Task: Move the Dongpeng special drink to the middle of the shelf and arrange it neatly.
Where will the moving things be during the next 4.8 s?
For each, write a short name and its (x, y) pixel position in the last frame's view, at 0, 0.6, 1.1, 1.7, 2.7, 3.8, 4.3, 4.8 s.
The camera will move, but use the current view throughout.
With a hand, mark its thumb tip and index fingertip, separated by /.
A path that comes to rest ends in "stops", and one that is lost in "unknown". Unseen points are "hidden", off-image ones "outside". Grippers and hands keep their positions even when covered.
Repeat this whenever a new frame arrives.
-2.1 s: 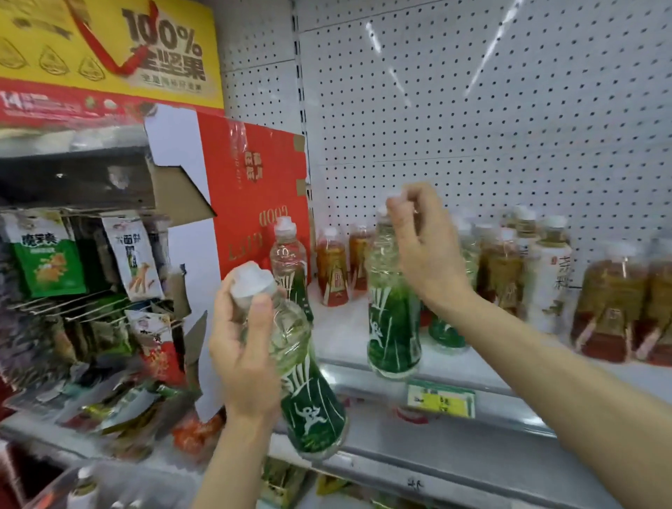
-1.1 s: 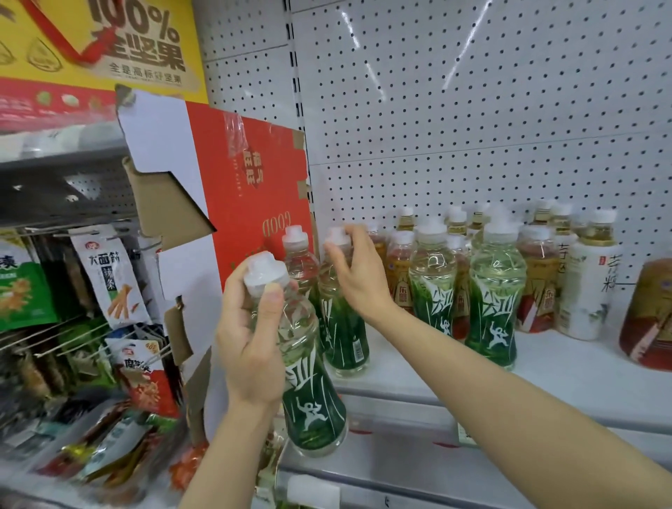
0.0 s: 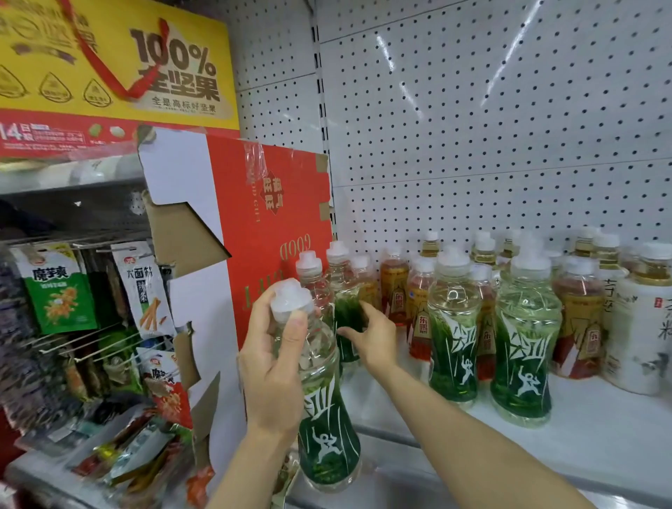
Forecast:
green sports drink bottle: (317, 390) (352, 331) (343, 335) (332, 331) (343, 344) stops
gold and red Dongpeng bottle: (363, 283) (363, 283) (363, 283) (363, 283) (367, 294) (538, 327) (605, 413) outside
gold and red Dongpeng bottle: (421, 310) (421, 310) (421, 310) (421, 310) (421, 310) (419, 310) (478, 307) (620, 299)
left hand: (297, 309)/(293, 281) (346, 262)/(334, 236) (311, 347)/(302, 320) (333, 335)/(296, 318) (366, 256)/(365, 243) (423, 283)/(423, 276) unknown
right hand: (338, 328)/(357, 303) (333, 388)/(354, 333) (323, 376)/(346, 338) (314, 375)/(339, 331) (407, 385)/(405, 365) (526, 298)/(569, 250) (594, 387)/(644, 336) outside

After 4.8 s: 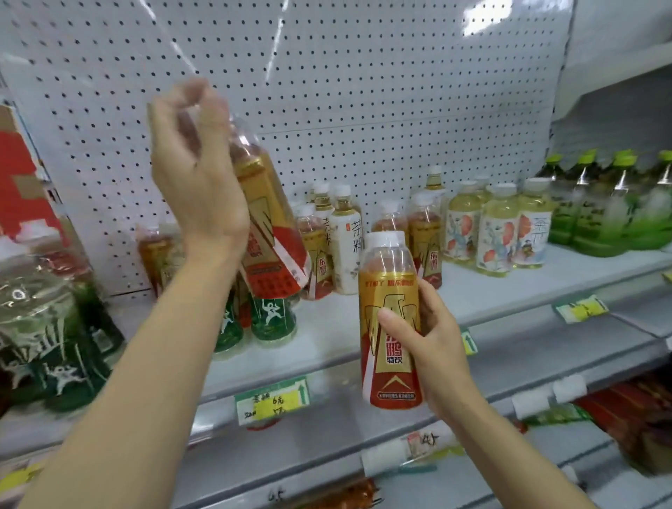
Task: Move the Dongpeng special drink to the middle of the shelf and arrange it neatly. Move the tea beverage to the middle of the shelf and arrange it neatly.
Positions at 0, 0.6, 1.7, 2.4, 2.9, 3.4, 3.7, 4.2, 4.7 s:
gold and red Dongpeng bottle: (391, 323) (443, 254) (437, 249) stops
gold and red Dongpeng bottle: (262, 215) (409, 256) (402, 256) stops
white tea bottle with green leaf print: (345, 241) (345, 241) (345, 241) (347, 242) (331, 245) (306, 250) (282, 254) (234, 279) (267, 275)
white tea bottle with pale flower print: (435, 189) (435, 189) (435, 189) (435, 169) (419, 186) (397, 210) (379, 229) (320, 261) (313, 211)
left hand: (212, 94)/(215, 106) (402, 206)/(392, 204) (390, 217)/(363, 200) (360, 210)/(328, 196) unknown
right hand: (382, 316)/(395, 275) (443, 250)/(450, 212) (452, 174)/(457, 156) (427, 129)/(437, 124) unknown

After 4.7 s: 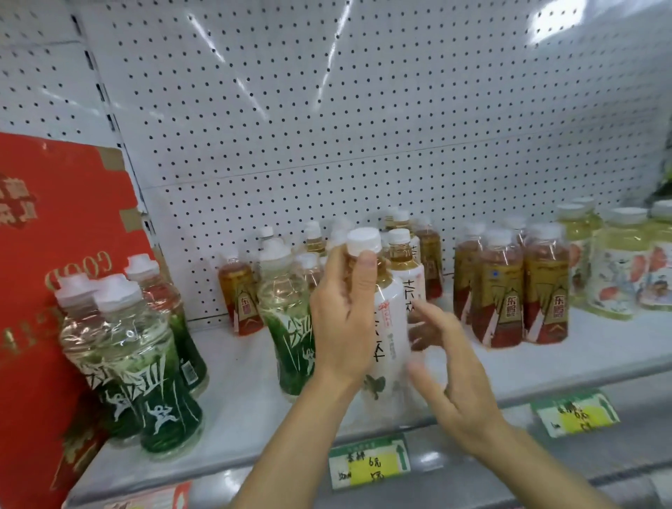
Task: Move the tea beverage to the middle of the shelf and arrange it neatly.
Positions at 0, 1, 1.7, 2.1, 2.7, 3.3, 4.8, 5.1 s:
gold and red Dongpeng bottle: (240, 294) (240, 294) (247, 293) (245, 286) (246, 137) (409, 243) (605, 291) (599, 298)
gold and red Dongpeng bottle: (310, 275) (310, 275) (310, 275) (310, 275) (310, 275) (310, 275) (614, 219) (579, 294)
white tea bottle with green leaf print: (376, 325) (402, 314) stops
left hand: (368, 250)/(382, 253) (353, 313)/(327, 235) (241, 265)/(214, 247) (232, 250)/(207, 241) (211, 5)/(209, 48) (293, 225)/(298, 228) (516, 119)/(502, 152) (529, 234)/(522, 234)
right hand: (402, 351)/(410, 296) (384, 349)/(411, 293) (341, 276)/(350, 235) (342, 275)/(350, 240) (346, 240)/(348, 210) (412, 236)/(409, 204) (603, 299)/(586, 261) (598, 313)/(587, 270)

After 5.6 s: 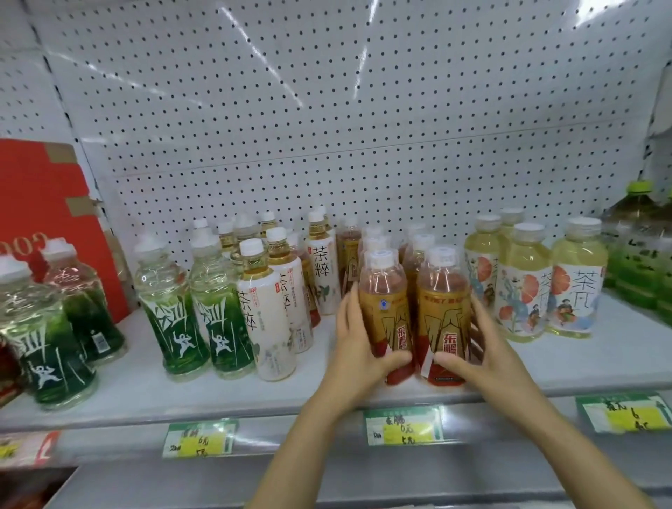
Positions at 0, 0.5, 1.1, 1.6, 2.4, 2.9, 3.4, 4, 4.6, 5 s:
green sports drink bottle: (170, 310) (170, 310) (170, 310) (170, 310) (84, 330) (68, 323) (96, 299) (99, 254) stops
green sports drink bottle: (222, 306) (222, 306) (222, 306) (222, 306) (169, 301) (142, 265) (132, 262) stops
green sports drink bottle: (248, 236) (248, 236) (248, 236) (248, 236) (248, 236) (248, 236) (248, 236) (248, 236) (213, 296) (108, 325)
gold and red Dongpeng bottle: (443, 317) (435, 302) (441, 297) stops
gold and red Dongpeng bottle: (386, 317) (387, 300) stops
left hand: (416, 346)/(368, 281) (398, 330)/(374, 293) (320, 347)/(309, 298) (193, 310)/(129, 279) (123, 328)/(56, 283) (127, 333)/(15, 293) (145, 324)/(64, 293) (195, 266)/(155, 231) (225, 242)/(212, 240) (120, 264)/(102, 250)
right hand: (430, 353)/(455, 286) (423, 333)/(439, 284) (381, 313)/(394, 271) (237, 293)/(238, 254) (138, 260)/(139, 227) (125, 248)/(134, 223) (164, 262)/(156, 244) (230, 250)/(246, 227) (236, 268)/(245, 234) (236, 264)/(249, 232)

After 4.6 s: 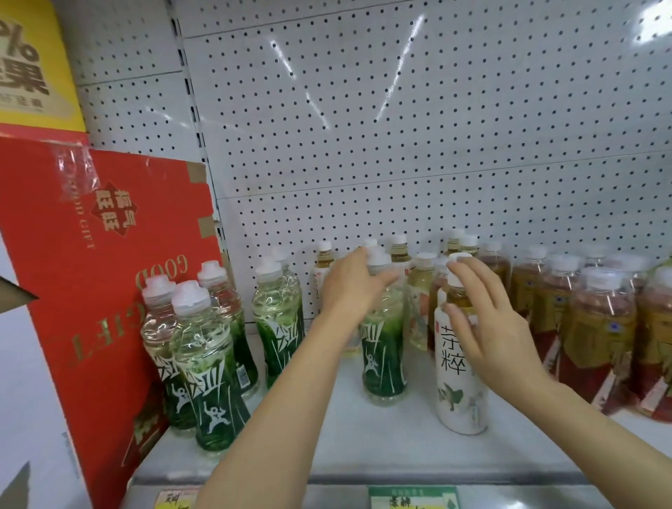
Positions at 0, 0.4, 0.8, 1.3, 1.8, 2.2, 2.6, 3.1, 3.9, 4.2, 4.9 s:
green sports drink bottle: (383, 331) (292, 361) (288, 370) (277, 352) stops
white tea bottle with green leaf print: (460, 352) (460, 352) (459, 350) (457, 360) (449, 360) (417, 349) (381, 328) stops
yellow fruit tea bottle with illustrated label: (342, 310) (342, 310) (342, 310) (342, 310) (344, 309) (334, 296) (357, 240) (404, 302) (645, 384) outside outside
yellow fruit tea bottle with illustrated label: (422, 302) (422, 302) (422, 302) (422, 302) (422, 302) (422, 302) (422, 302) (422, 302) (415, 292) (435, 214) outside
left hand: (398, 269)/(372, 267) (307, 294)/(272, 277) (300, 282)/(260, 239) (483, 337)/(452, 296) (353, 262)/(326, 268) (342, 247)/(324, 254) (378, 137)/(345, 148) (413, 206)/(398, 227) (427, 257)/(418, 251) (425, 158)/(401, 152) outside
right hand: (447, 301)/(448, 262) (448, 297)/(455, 260) (433, 374)/(488, 303) (434, 383)/(478, 308) (424, 395)/(463, 308) (398, 372)/(440, 297) (362, 343)/(399, 281) (418, 295)/(419, 265) (641, 378)/(643, 336) outside/(662, 336) outside

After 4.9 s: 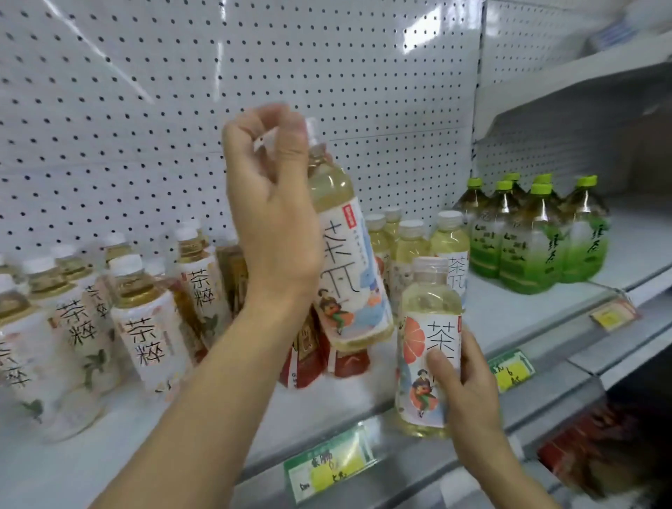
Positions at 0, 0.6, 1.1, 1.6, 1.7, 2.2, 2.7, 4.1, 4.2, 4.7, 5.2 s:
gold and red Dongpeng bottle: (302, 352) (302, 352) (302, 352) (302, 352) (302, 352) (302, 352) (302, 352) (301, 312) stops
gold and red Dongpeng bottle: (178, 310) (178, 310) (178, 310) (178, 310) (178, 310) (178, 310) (165, 318) (354, 319) stops
white tea bottle with pale flower print: (155, 336) (155, 336) (155, 336) (155, 336) (155, 336) (114, 362) (64, 376) (67, 384) (67, 384) (68, 368) (139, 334)
yellow fruit tea bottle with illustrated label: (428, 348) (488, 281) (481, 275) (466, 248) hidden hidden hidden hidden hidden hidden hidden
yellow fruit tea bottle with illustrated label: (338, 241) (471, 282) (467, 277) (459, 276) (459, 276) hidden hidden hidden hidden hidden hidden
left hand: (292, 115)/(297, 130) (444, 229)/(433, 226) (457, 315)/(418, 252) (289, 311)/(252, 281) (202, 323)/(108, 316) (152, 353)/(95, 348) (110, 376)/(23, 370) (316, 351)/(273, 306) (296, 351)/(253, 306) (118, 378)/(30, 369) (136, 378)/(59, 329)
right hand: (412, 349)/(431, 316) (485, 287)/(482, 249) (468, 318)/(468, 263) (433, 298)/(446, 259) (406, 309)/(410, 270) (220, 348)/(214, 312) (141, 315)/(181, 261) (322, 312)/(368, 256) (322, 317)/(371, 257) (213, 350)/(235, 294) (124, 343)/(153, 297)

